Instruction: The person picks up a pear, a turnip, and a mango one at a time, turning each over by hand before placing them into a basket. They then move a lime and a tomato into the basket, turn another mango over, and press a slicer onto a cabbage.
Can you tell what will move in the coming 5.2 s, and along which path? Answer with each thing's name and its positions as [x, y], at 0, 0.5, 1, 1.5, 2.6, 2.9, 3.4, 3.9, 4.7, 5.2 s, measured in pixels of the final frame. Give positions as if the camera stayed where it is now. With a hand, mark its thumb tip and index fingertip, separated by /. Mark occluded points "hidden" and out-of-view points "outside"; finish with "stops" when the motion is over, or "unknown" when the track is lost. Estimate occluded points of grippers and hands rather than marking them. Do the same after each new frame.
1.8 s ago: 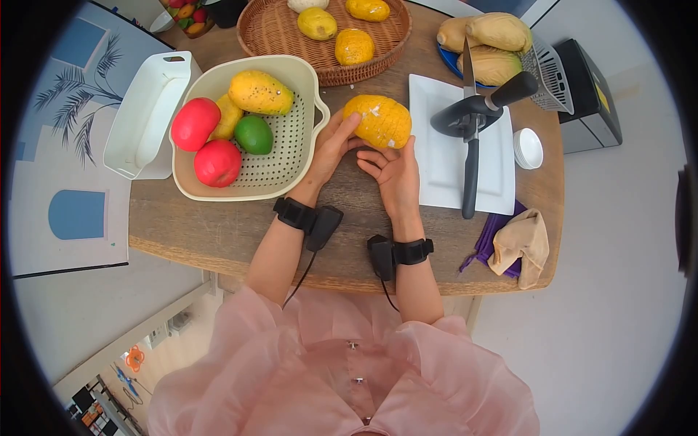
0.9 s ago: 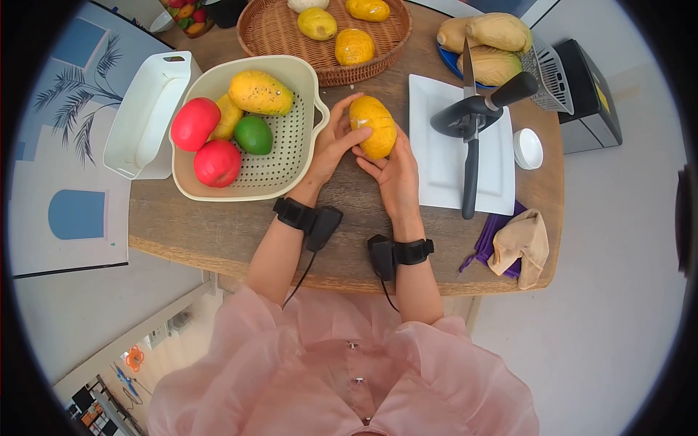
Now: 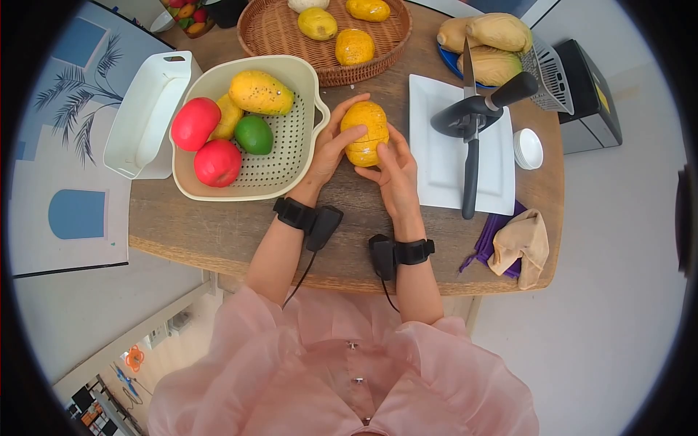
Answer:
small yellow mango with cut lines: [364, 133] [368, 134] [372, 133] [384, 97] [279, 43] stops
large speckled yellow mango: [262, 93] [262, 93] [262, 93] [262, 93] [256, 93] [260, 94] [256, 95] [382, 111] [372, 142] [371, 145]
left hand: [363, 127]/[367, 97] [347, 109]/[365, 110] [348, 109]/[363, 107] [336, 102]/[360, 101] [359, 103]/[372, 113] [360, 106]/[372, 113] [360, 107]/[372, 114] [347, 104]/[364, 103] [364, 124]/[372, 103] [358, 121]/[369, 107]
right hand: [378, 143]/[381, 123] [373, 148]/[381, 124] [376, 147]/[380, 127] [387, 109]/[382, 100] [249, 127]/[261, 73] [253, 123]/[275, 77] [252, 124]/[272, 78] [396, 121]/[376, 106] [384, 144]/[369, 133] [383, 145]/[368, 136]

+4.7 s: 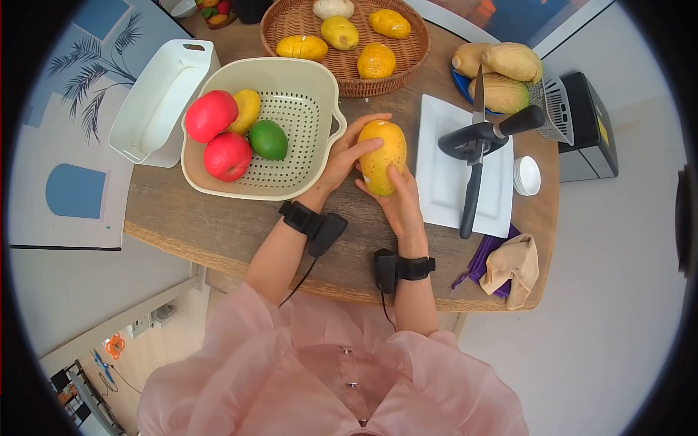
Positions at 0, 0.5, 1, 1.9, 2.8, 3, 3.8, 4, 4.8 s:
left hand: [380, 139]/[388, 119] [374, 136]/[385, 122] [363, 123]/[387, 130] [357, 117]/[381, 123] [366, 123]/[385, 123] [370, 126]/[387, 122] [378, 140]/[388, 123] stops
right hand: [396, 160]/[381, 147] [395, 162]/[379, 151] [402, 163]/[374, 156] [386, 170]/[382, 150] [377, 173]/[385, 148] [392, 166]/[380, 151] [397, 165]/[377, 153] [403, 163]/[375, 153] [385, 168]/[388, 148]

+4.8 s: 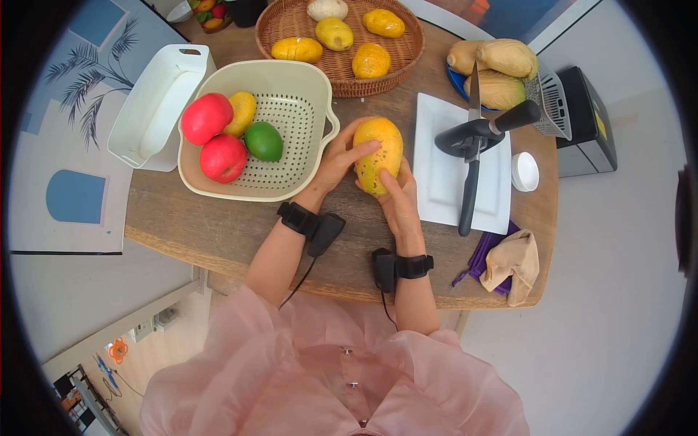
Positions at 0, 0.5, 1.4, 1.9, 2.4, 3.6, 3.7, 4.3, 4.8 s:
large speckled yellow mango: [377, 155] [381, 150] [377, 148] [378, 146] [383, 143] [391, 154] [390, 152] [391, 153] [414, 154]
left hand: [375, 139]/[379, 121] [373, 138]/[378, 120] [364, 128]/[374, 117] [366, 130]/[373, 117] [375, 138]/[383, 127] [385, 154]/[388, 135] [381, 148]/[385, 133] [367, 130]/[377, 132] [375, 145]/[387, 131]
right hand: [382, 167]/[384, 147] [402, 158]/[376, 149] [385, 164]/[377, 148] [389, 162]/[378, 149] [394, 161]/[381, 147] [391, 168]/[395, 144] [390, 167]/[397, 143] [384, 168]/[406, 144] [431, 165]/[417, 143]

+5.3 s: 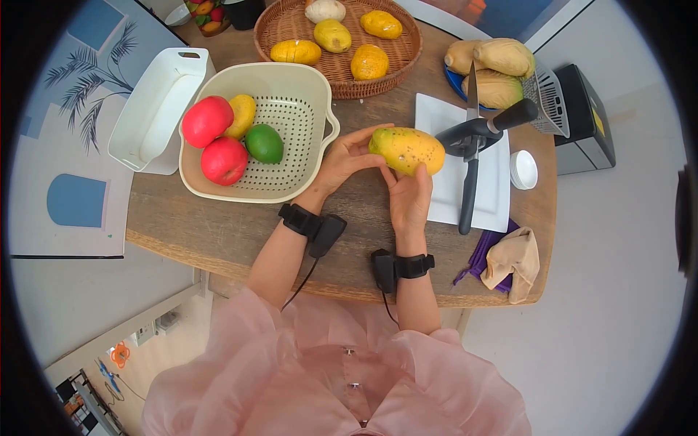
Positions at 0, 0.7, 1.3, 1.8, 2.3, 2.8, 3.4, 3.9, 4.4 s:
large speckled yellow mango: [407, 150] [403, 138] [348, 60] stops
green lime: [264, 144] [264, 144] [264, 144] [256, 148] [396, 156] [396, 163] [394, 159] stops
left hand: [385, 159]/[390, 126] [356, 123]/[373, 122] [358, 122]/[366, 130] [362, 124]/[367, 129] [369, 128]/[391, 128] [388, 148]/[400, 139] [384, 148]/[394, 138] [389, 154]/[398, 144] [386, 152]/[398, 137]
right hand: [422, 162]/[415, 144] [417, 142]/[415, 132] [343, 57]/[361, 52] [259, 171]/[247, 135] [410, 161]/[411, 139] [423, 166]/[410, 150] [392, 169]/[410, 145] [416, 157]/[411, 146] [412, 154]/[404, 148]

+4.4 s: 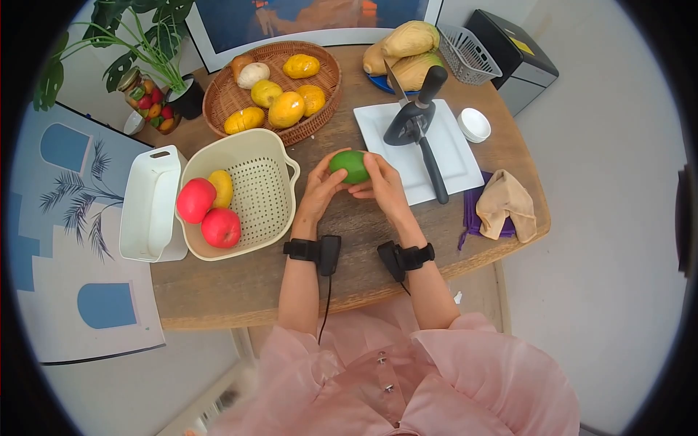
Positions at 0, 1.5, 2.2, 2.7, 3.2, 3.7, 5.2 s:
green lime: [350, 167] [358, 159] [330, 113] [300, 77] stops
red tomato: [220, 228] [220, 228] [220, 228] [220, 228] [219, 229] [233, 227] [350, 161]
left hand: [342, 166]/[348, 151] [347, 170]/[346, 146] [327, 158]/[335, 151] [324, 157]/[333, 153] [325, 157]/[333, 155] [326, 157]/[334, 154] [332, 158]/[338, 148]
right hand: [361, 158]/[356, 157] [353, 172]/[369, 145] [324, 113]/[333, 95] [290, 78]/[315, 66] [222, 244]/[210, 216] [232, 238]/[221, 204] [349, 155]/[352, 138]

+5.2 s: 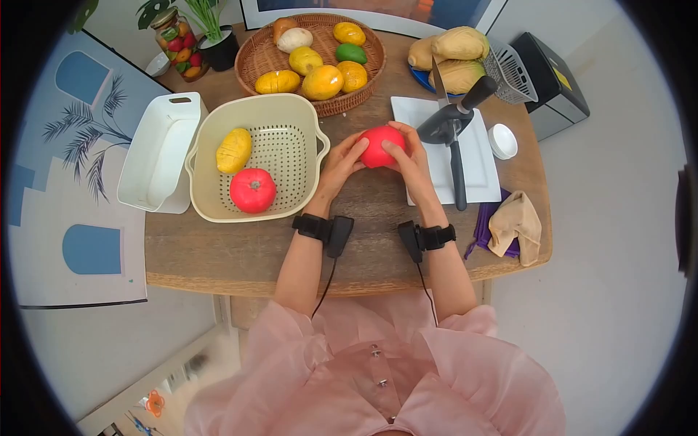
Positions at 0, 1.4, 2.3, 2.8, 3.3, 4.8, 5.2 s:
red tomato: [381, 147] [377, 150] [382, 150] [375, 155] [381, 151] [386, 120] [382, 113]
left hand: [366, 140]/[372, 132] [366, 143]/[368, 125] [375, 152]/[372, 131] [372, 148]/[370, 131] [371, 146]/[372, 135] [401, 138]/[391, 94] [389, 140]/[386, 86]
right hand: [385, 141]/[389, 125] [379, 149]/[389, 129] [383, 150]/[392, 130] [380, 146]/[384, 133] [382, 159]/[388, 128] [410, 114]/[401, 95] [400, 114]/[394, 95]

